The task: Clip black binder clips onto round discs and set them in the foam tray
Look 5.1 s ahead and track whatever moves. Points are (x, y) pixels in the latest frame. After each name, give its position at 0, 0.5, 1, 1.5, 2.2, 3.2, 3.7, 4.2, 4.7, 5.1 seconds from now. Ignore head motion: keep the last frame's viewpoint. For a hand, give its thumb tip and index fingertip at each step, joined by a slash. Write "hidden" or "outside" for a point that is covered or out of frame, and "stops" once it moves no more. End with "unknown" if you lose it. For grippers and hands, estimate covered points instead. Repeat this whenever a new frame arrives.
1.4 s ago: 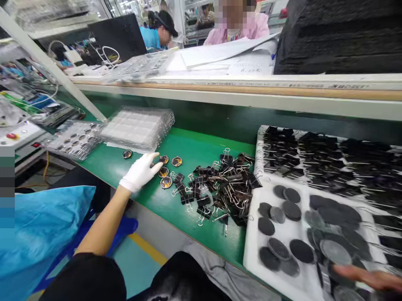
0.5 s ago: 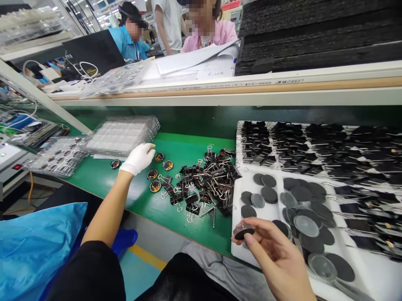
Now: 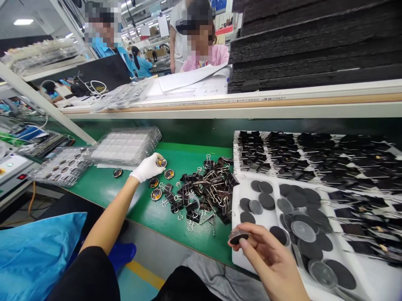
dark round disc: (239, 237) (234, 211) (229, 202) (235, 215) (255, 210) (270, 213) (245, 184) (201, 150) (197, 156) (194, 157)
round black case with orange interior: (161, 162) (186, 163) (222, 202) (234, 220) (253, 214) (268, 216) (245, 188) (201, 152) (197, 157) (195, 159)
black binder clip: hidden hidden hidden hidden hidden (238, 209) (184, 157) (186, 159) stops
left hand: (164, 168)/(163, 160) (187, 172)/(192, 158) (224, 210)/(229, 209) (220, 214)/(231, 216) (222, 155)/(211, 164) (231, 213)/(213, 214) (188, 152)/(177, 161) (188, 133)/(184, 140) (185, 140)/(183, 143) (184, 142)/(183, 141)
right hand: (239, 237)/(238, 229) (239, 223)/(237, 213) (245, 222)/(229, 209) (236, 217)/(233, 208) (255, 210)/(251, 206) (268, 209)/(262, 207) (234, 189)/(233, 177) (200, 158)/(197, 150) (196, 164)/(195, 156) (194, 166)/(192, 157)

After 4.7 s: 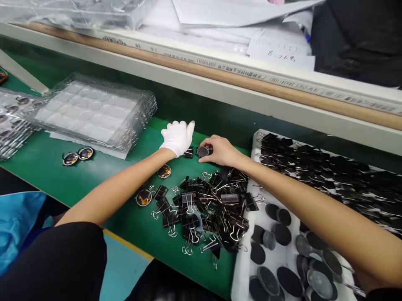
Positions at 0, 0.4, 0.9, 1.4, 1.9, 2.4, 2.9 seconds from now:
dark round disc: (203, 151) (199, 152) (198, 153) (199, 144) (183, 144) (185, 150) (187, 151)
round black case with orange interior: (203, 153) (199, 154) (198, 155) (199, 147) (183, 147) (185, 152) (187, 153)
black binder clip: (188, 153) (189, 153) (190, 152) (190, 144) (174, 145) (181, 149) (182, 151)
black binder clip: hidden hidden hidden hidden (200, 180) (202, 152) (203, 152)
left hand: (192, 125)/(185, 126) (189, 127)/(186, 124) (189, 128)/(187, 123) (192, 119)/(190, 134) (176, 130)/(169, 149) (180, 135)/(175, 151) (178, 133)/(174, 150)
right hand: (200, 161)/(200, 149) (196, 164)/(196, 150) (194, 163)/(193, 150) (195, 155)/(193, 143) (200, 172)/(204, 175) (199, 138)/(208, 146) (198, 121)/(197, 127)

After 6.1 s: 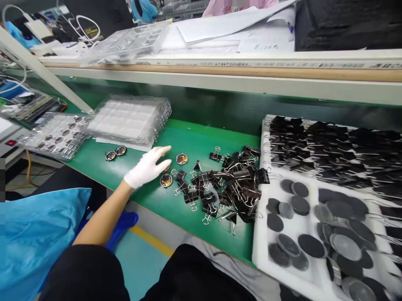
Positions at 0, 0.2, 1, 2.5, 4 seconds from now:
round black case with orange interior: (182, 159) (186, 153) (190, 149) hidden (196, 146)
dark round disc: hidden (256, 170) (191, 146) (201, 144) (196, 144)
black binder clip: hidden hidden hidden (208, 143) (191, 145)
left hand: (170, 166)/(171, 149) (186, 161)/(190, 148) (194, 156)/(198, 140) (205, 149)/(200, 141) (197, 150)/(193, 140)

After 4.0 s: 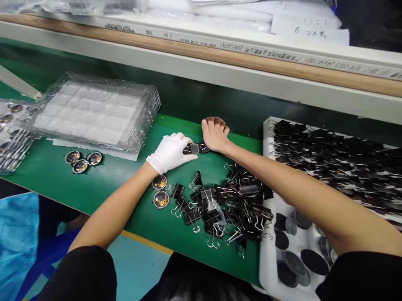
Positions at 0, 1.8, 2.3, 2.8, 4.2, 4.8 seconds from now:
round black case with orange interior: (194, 150) outside hidden hidden hidden hidden
round black case with orange interior: (161, 199) (161, 199) (161, 199) (166, 188) (196, 149) (197, 147)
dark round disc: (194, 148) outside hidden hidden hidden hidden
black binder clip: (187, 149) outside hidden hidden hidden hidden
black binder clip: (203, 148) outside hidden hidden hidden hidden
dark round disc: hidden hidden hidden (322, 216) (200, 148) (209, 142)
right hand: (204, 121)/(203, 122) outside (348, 226)/(331, 211) (328, 225)/(298, 204) (201, 155)/(198, 140) (209, 146)/(206, 138)

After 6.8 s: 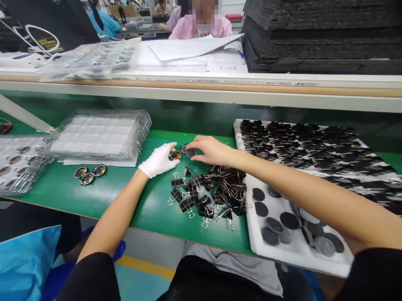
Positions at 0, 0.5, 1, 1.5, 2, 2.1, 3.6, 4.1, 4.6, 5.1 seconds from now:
dark round disc: (191, 153) (175, 155) stops
handful of dark round discs: hidden hidden (304, 207) (304, 207) (318, 212) (319, 213) (194, 143) (200, 161) (206, 179) (206, 179)
handful of dark round discs: hidden hidden hidden hidden hidden hidden (317, 230) (317, 230) (310, 221) (318, 227)
left hand: (178, 160)/(177, 144) (177, 161)/(178, 151) (178, 156)/(179, 151) (196, 147)/(205, 136) (338, 232)/(323, 199) (334, 229)/(321, 203) (209, 149)/(210, 148) (186, 175)/(188, 166) (200, 232)/(199, 206) (214, 217)/(211, 196)
right hand: (194, 159)/(188, 153) (177, 163)/(174, 156) (287, 160)/(279, 154) (342, 250)/(354, 235) (322, 240)/(352, 246) (318, 237)/(356, 242) (321, 246)/(309, 212) (306, 235)/(295, 203) (302, 225)/(289, 210) (310, 225)/(307, 229)

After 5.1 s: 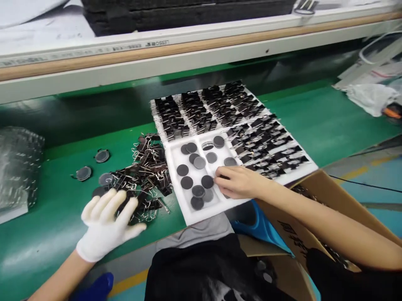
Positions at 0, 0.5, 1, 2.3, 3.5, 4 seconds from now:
handful of dark round discs: (224, 181) (146, 155) (86, 204) (91, 212) (91, 212) hidden
few dark round discs: hidden hidden hidden (208, 158) (74, 205) (64, 216)
few dark round discs: hidden hidden hidden (220, 150) (202, 130) (73, 210)
right hand: (220, 181)/(220, 185) (146, 151)/(141, 149) (81, 210)/(81, 188) (226, 155)/(220, 153) (204, 140)/(201, 135) (98, 199)/(75, 203)

